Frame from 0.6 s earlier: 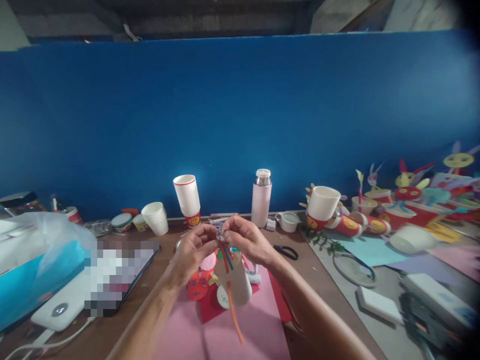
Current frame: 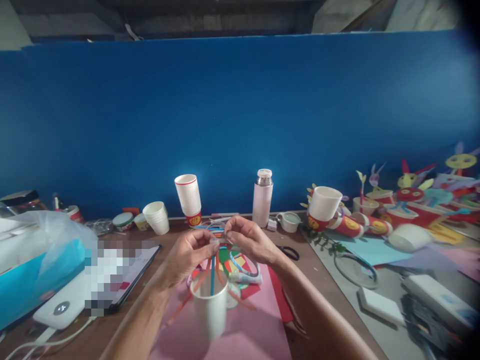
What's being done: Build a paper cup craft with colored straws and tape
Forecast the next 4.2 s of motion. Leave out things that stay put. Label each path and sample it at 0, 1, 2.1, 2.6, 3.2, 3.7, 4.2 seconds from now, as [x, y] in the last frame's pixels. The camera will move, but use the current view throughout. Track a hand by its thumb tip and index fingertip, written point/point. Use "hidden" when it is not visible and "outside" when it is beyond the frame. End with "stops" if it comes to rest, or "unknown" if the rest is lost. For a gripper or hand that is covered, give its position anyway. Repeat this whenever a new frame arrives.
white paper cup with colored straws: [211, 305] [206, 304] [215, 297] [214, 300] [213, 286] [210, 278] [206, 279]
left hand: [221, 245]/[216, 246] [218, 242]/[220, 239] [215, 240]/[220, 236] [216, 244]/[218, 243] [210, 235]/[214, 235] [203, 229]/[205, 231] [194, 227]/[198, 227]
right hand: [228, 234]/[228, 235] [232, 231]/[228, 234] [229, 227]/[224, 229] [231, 227]/[223, 227] [251, 228]/[246, 233] [289, 260]/[283, 246] [284, 249]/[277, 247]

